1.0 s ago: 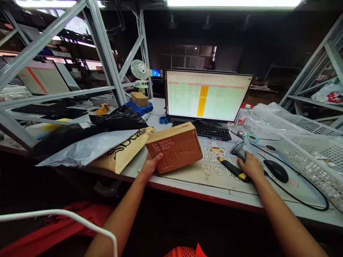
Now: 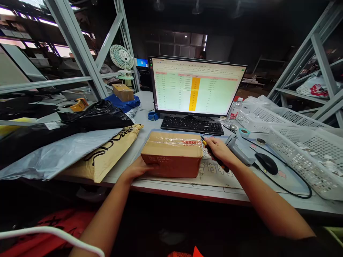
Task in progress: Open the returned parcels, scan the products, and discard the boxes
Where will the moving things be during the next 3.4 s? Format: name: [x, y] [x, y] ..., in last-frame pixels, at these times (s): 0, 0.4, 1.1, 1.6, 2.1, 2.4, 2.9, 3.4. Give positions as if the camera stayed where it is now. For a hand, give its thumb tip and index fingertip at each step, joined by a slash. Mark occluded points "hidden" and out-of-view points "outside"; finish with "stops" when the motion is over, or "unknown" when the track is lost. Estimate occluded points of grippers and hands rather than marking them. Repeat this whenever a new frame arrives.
brown taped cardboard box: [173, 155] [173, 157] [172, 148] [194, 154] [179, 152] [179, 152] [181, 154] [184, 155]
black and yellow utility knife: [215, 154] [219, 164] [218, 169] [233, 160] [221, 160] [222, 154] [228, 159] [235, 141]
left hand: [161, 166]/[161, 150] [163, 163]/[161, 152] [168, 160]/[148, 142] [172, 161]/[165, 143] [167, 164]/[167, 150] [169, 166]/[167, 155] [170, 164]/[169, 153] [170, 165]/[167, 147]
right hand: [203, 137]/[207, 147] [206, 145]/[210, 155] [211, 148]/[212, 159] [223, 149]/[224, 148] [208, 147]/[205, 139] [207, 144]/[202, 139] [213, 153]/[208, 146] [223, 143]/[220, 134]

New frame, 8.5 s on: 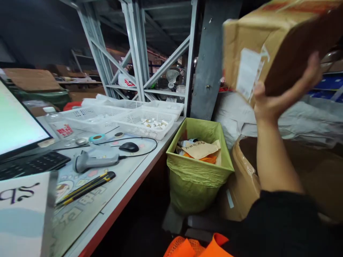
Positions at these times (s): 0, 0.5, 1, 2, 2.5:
grey handheld barcode scanner: [95, 161] [95, 161] [95, 161] [27, 181] [73, 168]
right hand: [257, 86]/[304, 56] [182, 114]/[182, 114] [108, 173]/[109, 160] [49, 185]/[52, 180] [77, 175]/[82, 159]

